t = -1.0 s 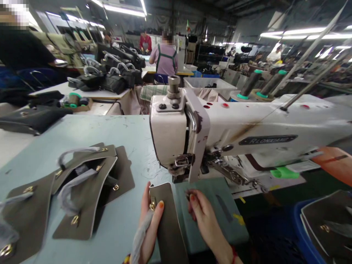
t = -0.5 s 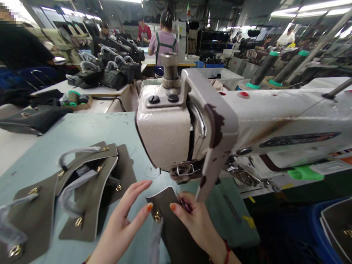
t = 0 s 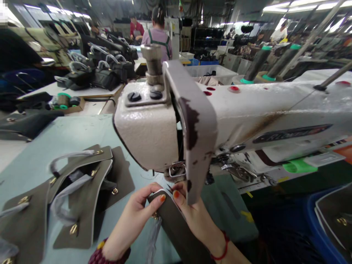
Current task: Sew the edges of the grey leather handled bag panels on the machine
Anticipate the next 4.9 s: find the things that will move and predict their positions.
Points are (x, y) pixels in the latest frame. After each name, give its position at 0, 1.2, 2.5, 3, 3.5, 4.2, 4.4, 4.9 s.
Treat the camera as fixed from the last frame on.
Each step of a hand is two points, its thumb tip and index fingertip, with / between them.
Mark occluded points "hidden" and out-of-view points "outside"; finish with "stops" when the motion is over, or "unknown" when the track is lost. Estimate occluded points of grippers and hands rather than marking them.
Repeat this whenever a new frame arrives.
grey leather bag panel with wrapped handle: (175, 229) (177, 221) stops
left hand: (163, 196)/(164, 198) (167, 193)/(168, 193) (170, 192)/(172, 193) (170, 192)/(172, 193) (169, 191)/(171, 193) (166, 191)/(169, 191) (167, 192)/(171, 192) (169, 192)/(172, 192)

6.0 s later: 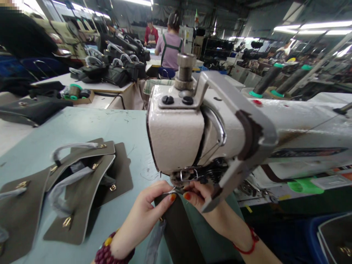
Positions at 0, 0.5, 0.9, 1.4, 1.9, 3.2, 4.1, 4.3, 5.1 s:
pink thread snips: hidden hidden hidden (180, 192) (182, 191) (182, 192) (181, 192) (183, 194) (192, 200)
left hand: (174, 196)/(177, 196) (174, 196)/(178, 196) (174, 197)/(177, 198) (177, 197)/(181, 197) (180, 197)/(184, 196) (183, 197)/(188, 197) (185, 196)/(193, 196) (182, 192)/(188, 195) (171, 202)/(174, 196)
right hand: (185, 193)/(183, 193) (184, 193)/(181, 195) (190, 192)/(188, 188) (190, 191)/(188, 186) (192, 189)/(192, 188) (194, 187)/(192, 189) (189, 187)/(189, 191) (193, 190)/(192, 188) (179, 203)/(181, 207)

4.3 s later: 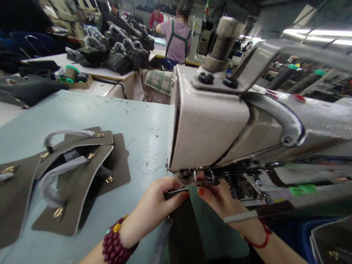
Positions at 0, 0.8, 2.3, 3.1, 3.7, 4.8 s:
pink thread snips: (186, 192) (194, 200) (179, 193) stops
left hand: (185, 191)/(191, 194) (172, 199)/(175, 194) (175, 200)/(179, 197) (169, 193)/(170, 202) (171, 196)/(176, 195) (171, 195)/(174, 200)
right hand: (196, 189)/(194, 187) (180, 202)/(182, 205) (184, 194)/(182, 191) (186, 188)/(182, 198) (182, 191)/(177, 193) (182, 192)/(179, 194)

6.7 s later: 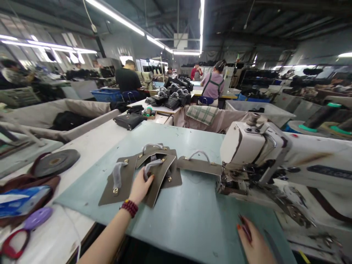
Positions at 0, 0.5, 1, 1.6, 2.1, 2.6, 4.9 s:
grey leather bag panel with wrapped handle: (157, 178) (182, 217) outside outside outside outside hidden
pink thread snips: (245, 228) (266, 239) stops
right hand: (240, 227)/(239, 219) (225, 246)/(214, 216) outside outside outside (281, 255)/(267, 242) unknown

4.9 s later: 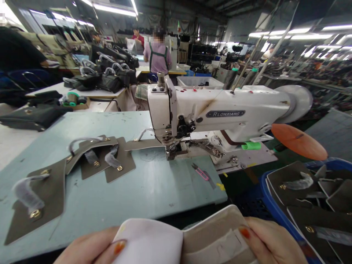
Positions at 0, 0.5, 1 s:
grey leather bag panel with wrapped handle: hidden (179, 233) (197, 221)

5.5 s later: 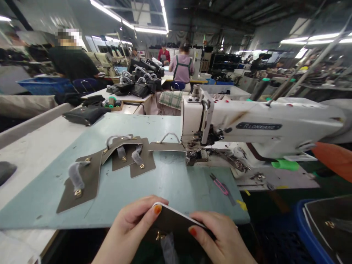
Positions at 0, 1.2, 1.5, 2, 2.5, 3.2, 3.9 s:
grey leather bag panel with wrapped handle: (172, 236) (166, 165) (169, 155) (173, 148) (173, 149) (172, 147) (169, 146)
left hand: (160, 207)/(168, 207) (135, 149)/(149, 155) (168, 156)/(164, 150) (174, 148)/(173, 143) (173, 152)/(173, 149) (177, 156)/(171, 166) (176, 155)/(168, 163)
right hand: (189, 225)/(186, 227) (192, 174)/(187, 185) (183, 165)/(180, 173) (187, 158)/(182, 170) (187, 157)/(182, 168) (184, 158)/(178, 167) (184, 156)/(174, 166)

